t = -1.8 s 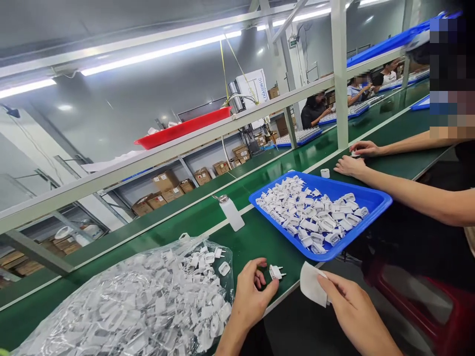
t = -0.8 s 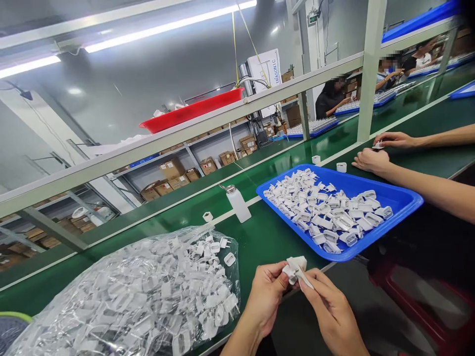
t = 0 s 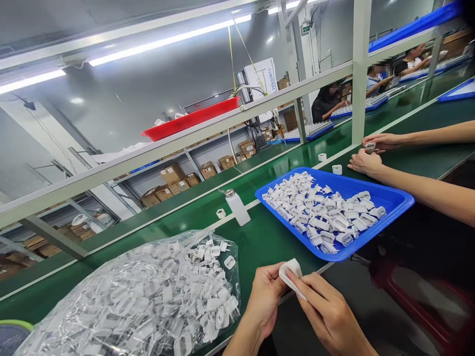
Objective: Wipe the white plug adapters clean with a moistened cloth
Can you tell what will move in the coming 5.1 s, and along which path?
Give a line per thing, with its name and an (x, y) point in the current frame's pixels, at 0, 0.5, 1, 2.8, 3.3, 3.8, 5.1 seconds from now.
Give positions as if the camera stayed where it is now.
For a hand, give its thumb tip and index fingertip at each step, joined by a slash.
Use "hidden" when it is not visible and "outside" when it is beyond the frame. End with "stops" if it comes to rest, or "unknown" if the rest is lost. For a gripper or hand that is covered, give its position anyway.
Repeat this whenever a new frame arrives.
white cleaning cloth: (291, 272) (300, 274) (312, 270) hidden hidden (321, 310) (271, 257)
left hand: (296, 271)/(300, 278) (298, 273)/(305, 274) (298, 285)/(304, 277) (227, 268)/(232, 253) (256, 269)/(267, 260) (267, 270)/(267, 253) (274, 292)/(277, 261)
right hand: (302, 297)/(288, 270) (305, 283)/(292, 267) (316, 289)/(306, 272) unknown

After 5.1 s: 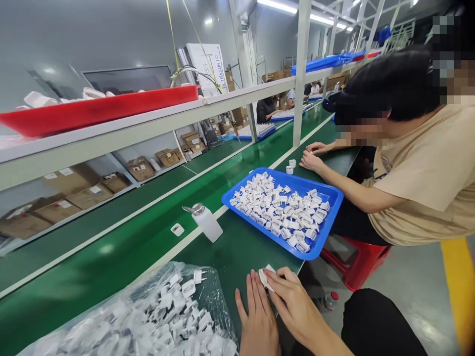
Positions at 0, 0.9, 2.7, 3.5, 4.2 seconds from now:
white cleaning cloth: (265, 279) (265, 273) (336, 311) (273, 286) (272, 280)
right hand: (270, 289)/(255, 275) (271, 281)/(260, 282) (350, 319)/(334, 305) (281, 299)/(267, 280) (278, 295)/(264, 277)

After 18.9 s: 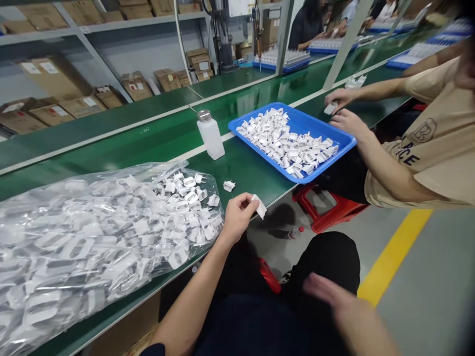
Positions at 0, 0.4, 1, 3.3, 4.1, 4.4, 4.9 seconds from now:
white cleaning cloth: (259, 207) (260, 205) (260, 207) (289, 215) (305, 165) (296, 134) (263, 117)
white plastic dispenser bottle with metal cap: (211, 135) (211, 135) (211, 135) (211, 135) (201, 125) (215, 110) (228, 97)
left hand: (261, 199)/(260, 206) (262, 199)/(261, 206) (261, 200)/(260, 208) (275, 200)/(272, 200) (209, 126)/(199, 125) (222, 115)/(215, 99) (221, 101)/(236, 76)

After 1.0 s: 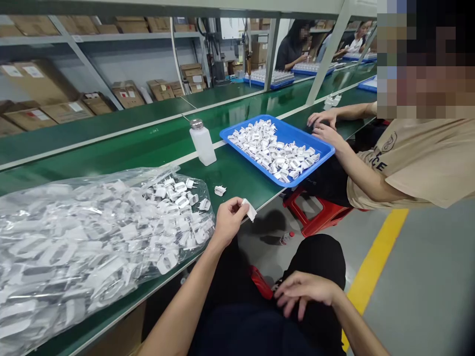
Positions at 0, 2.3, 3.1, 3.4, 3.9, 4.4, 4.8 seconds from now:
white cleaning cloth: (249, 210) (275, 215) (288, 169) (279, 143) (251, 127) (250, 132) (250, 132)
white plastic dispenser bottle with metal cap: (203, 143) (203, 143) (195, 134) (208, 121) (220, 110) (218, 106) (217, 105)
left hand: (251, 203)/(249, 211) (262, 201)/(260, 203) (202, 134)/(192, 134) (215, 125)/(208, 111) (214, 112)/(227, 92) (210, 106)/(232, 88) (211, 105)/(233, 90)

